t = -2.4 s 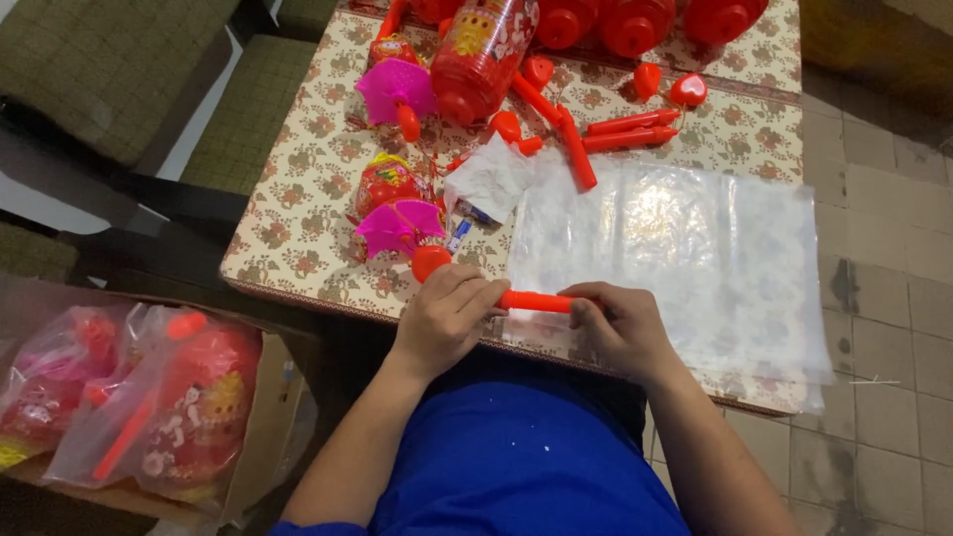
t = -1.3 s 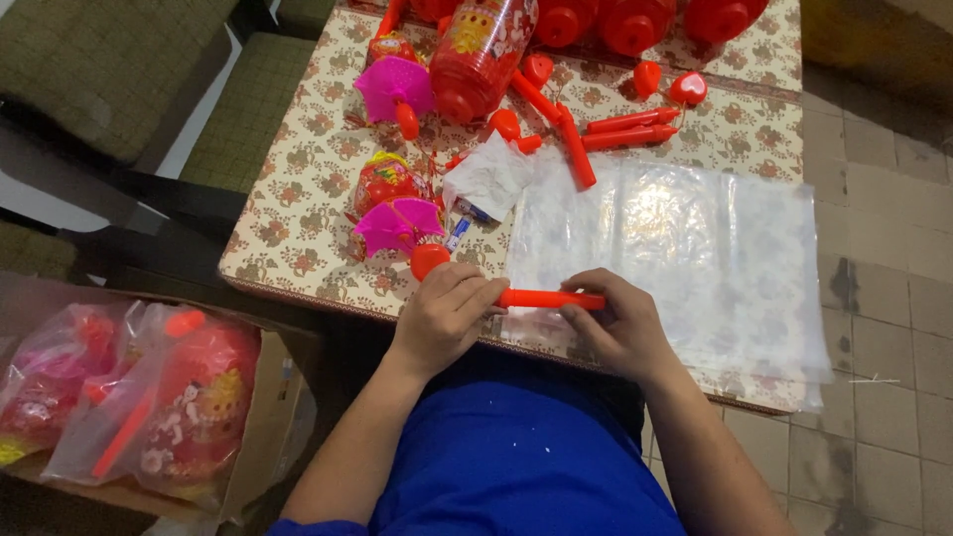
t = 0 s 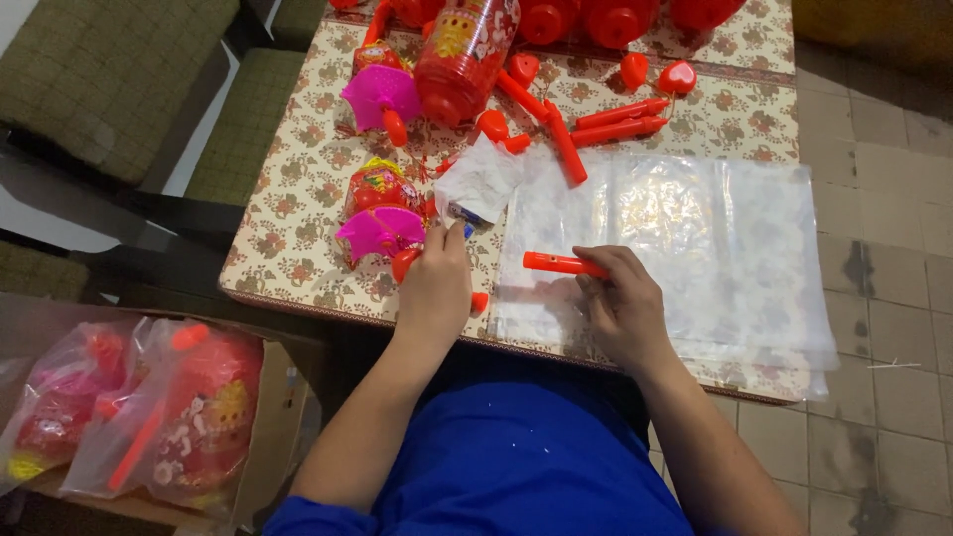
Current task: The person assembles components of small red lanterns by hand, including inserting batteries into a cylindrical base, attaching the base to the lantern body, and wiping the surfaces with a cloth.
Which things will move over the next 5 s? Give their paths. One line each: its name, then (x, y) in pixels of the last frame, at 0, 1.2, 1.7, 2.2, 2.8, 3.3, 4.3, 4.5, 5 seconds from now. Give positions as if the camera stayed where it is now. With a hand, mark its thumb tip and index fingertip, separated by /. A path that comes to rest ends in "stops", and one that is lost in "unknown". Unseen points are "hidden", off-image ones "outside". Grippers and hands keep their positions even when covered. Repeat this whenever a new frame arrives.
red tube lantern handle: (569, 265) (581, 277) (580, 278) (576, 278) (569, 274) (548, 277) (561, 267) stops
blue and white battery: (465, 231) (485, 251) (487, 252) (488, 252) (487, 250) (506, 269) hidden hidden hidden
left hand: (458, 258)/(457, 230) (472, 248)/(493, 245) (471, 248)/(494, 245) (472, 249)/(494, 245) (483, 254)/(497, 246) (514, 273)/(517, 261) (473, 234)/(475, 211) (470, 247)/(474, 212) (466, 230)/(479, 202)
right hand: (578, 272)/(575, 250) (575, 274)/(574, 261) (574, 277)/(570, 265) (572, 281)/(569, 267) (569, 285)/(564, 266) (560, 292)/(552, 270) (563, 284)/(560, 265) stops

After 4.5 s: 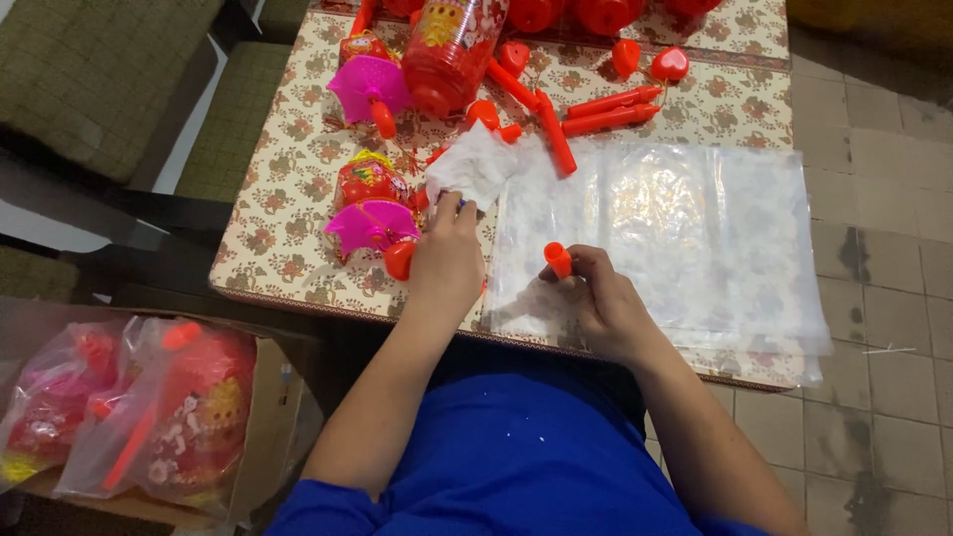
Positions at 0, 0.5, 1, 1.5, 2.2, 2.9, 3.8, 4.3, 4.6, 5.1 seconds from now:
red tube lantern handle: (560, 261) (560, 263) (558, 261) (541, 286) (534, 276) (530, 279) (559, 264) (538, 271) (536, 270) (530, 263)
blue and white battery: (460, 205) (472, 213) (487, 223) (502, 264) (490, 252) (491, 252) (562, 243) (529, 259) (533, 264) (531, 253)
left hand: (467, 242)/(470, 207) (463, 225)/(475, 197) (500, 229)/(492, 211) (511, 261)/(497, 239) (491, 249)/(488, 230) (503, 261)/(493, 233) (543, 283)/(533, 249) (545, 289)/(542, 265) (540, 289)/(536, 264) (536, 282)/(527, 257)
right hand: (562, 280)/(560, 259) (564, 280)/(559, 261) (562, 279)/(558, 258) (555, 300)/(549, 277) (546, 297)/(541, 270) (545, 298)/(538, 271) (551, 279)/(545, 250) (540, 291)/(541, 267) (542, 293)/(538, 270) (549, 291)/(539, 263)

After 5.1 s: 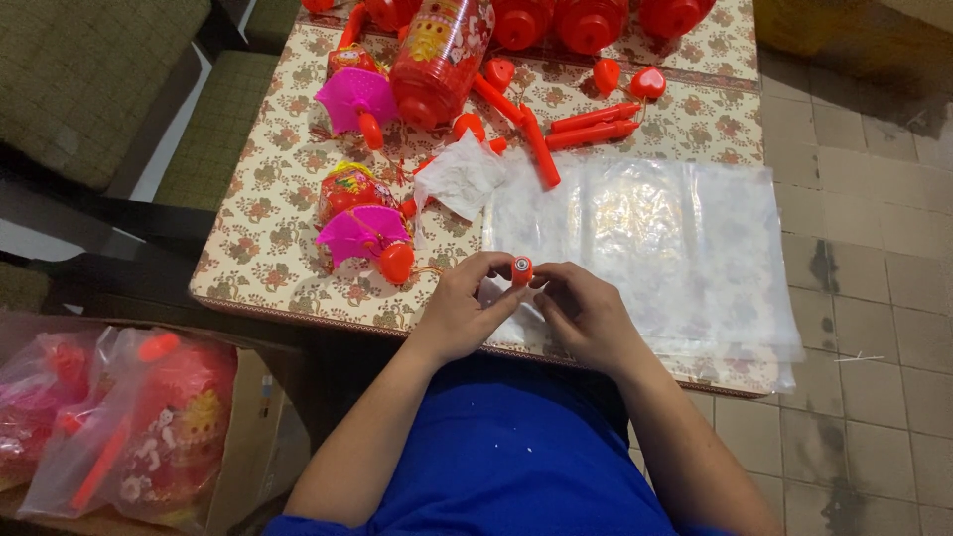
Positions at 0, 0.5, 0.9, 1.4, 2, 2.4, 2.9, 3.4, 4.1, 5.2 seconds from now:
red tube lantern handle: (521, 274) (524, 276) (506, 259) (421, 270) (456, 275) (468, 282) (477, 284) (477, 284) (478, 286) (486, 296)
small red lantern with pink roof and heart: (356, 205) (356, 205) (356, 205) (356, 205) (364, 228) (381, 241) (386, 243) stops
blue and white battery: (523, 265) (527, 267) (518, 232) (419, 234) (466, 254) (479, 262) hidden hidden hidden hidden
left hand: (527, 294)/(519, 268) (523, 296)/(522, 269) (502, 275)/(510, 251) (420, 281)/(421, 244) (451, 285)/(457, 263) (459, 289)/(472, 273) (467, 290)/(482, 278) (466, 292)/(483, 280) (471, 295)/(484, 280) (480, 303)/(491, 295)
right hand: (540, 302)/(530, 274) (539, 303)/(531, 275) (542, 299)/(532, 273) (473, 297)/(468, 270) (511, 244)/(498, 250) (506, 252)/(491, 252) (503, 259)/(492, 251) (504, 262)/(494, 252) (499, 272)/(494, 259) (492, 282)/(490, 268)

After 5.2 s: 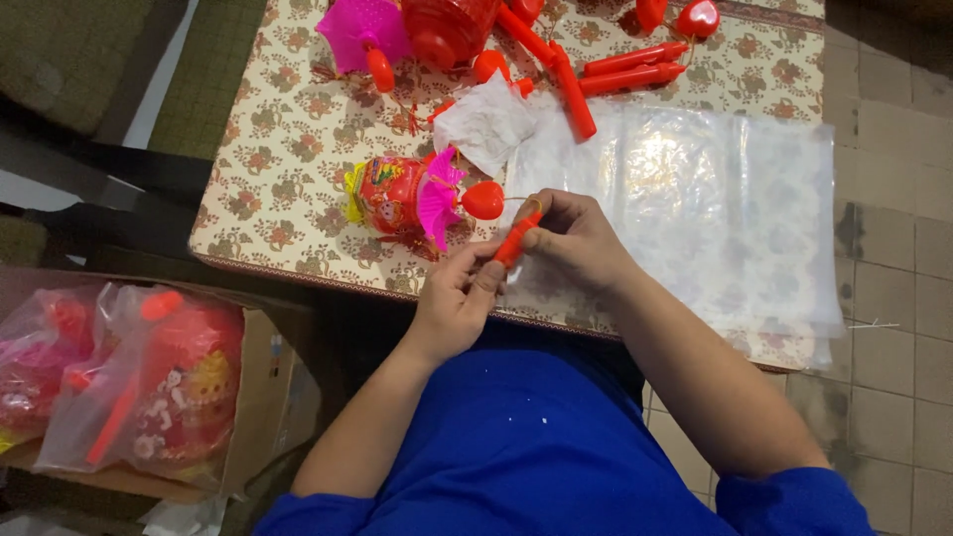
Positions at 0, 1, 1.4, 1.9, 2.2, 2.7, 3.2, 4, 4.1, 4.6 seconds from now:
small red lantern with pink roof and heart: (404, 197) (416, 196) (429, 193) (434, 191) (433, 191) (435, 191) stops
right hand: (514, 238)/(511, 222) (512, 234)/(495, 218) (520, 227)/(503, 216) (515, 237)/(513, 223) (511, 241)/(505, 221) (512, 246)/(510, 219) (527, 215)/(509, 205) (525, 223)/(511, 206) (526, 217)/(502, 194) (519, 221)/(507, 208)

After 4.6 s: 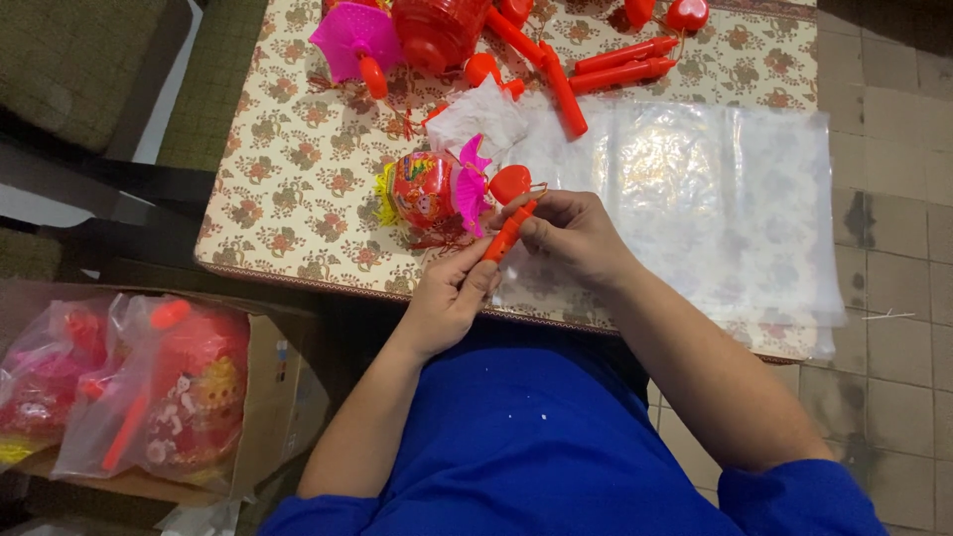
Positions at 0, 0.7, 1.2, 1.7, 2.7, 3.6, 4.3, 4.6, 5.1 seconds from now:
left hand: (493, 261)/(513, 234) (491, 263)/(505, 253) (495, 268)/(508, 261) stops
right hand: (510, 220)/(500, 208) (516, 202)/(486, 219) (512, 203)/(497, 239) (510, 205)/(513, 251) (508, 213)/(503, 256) stops

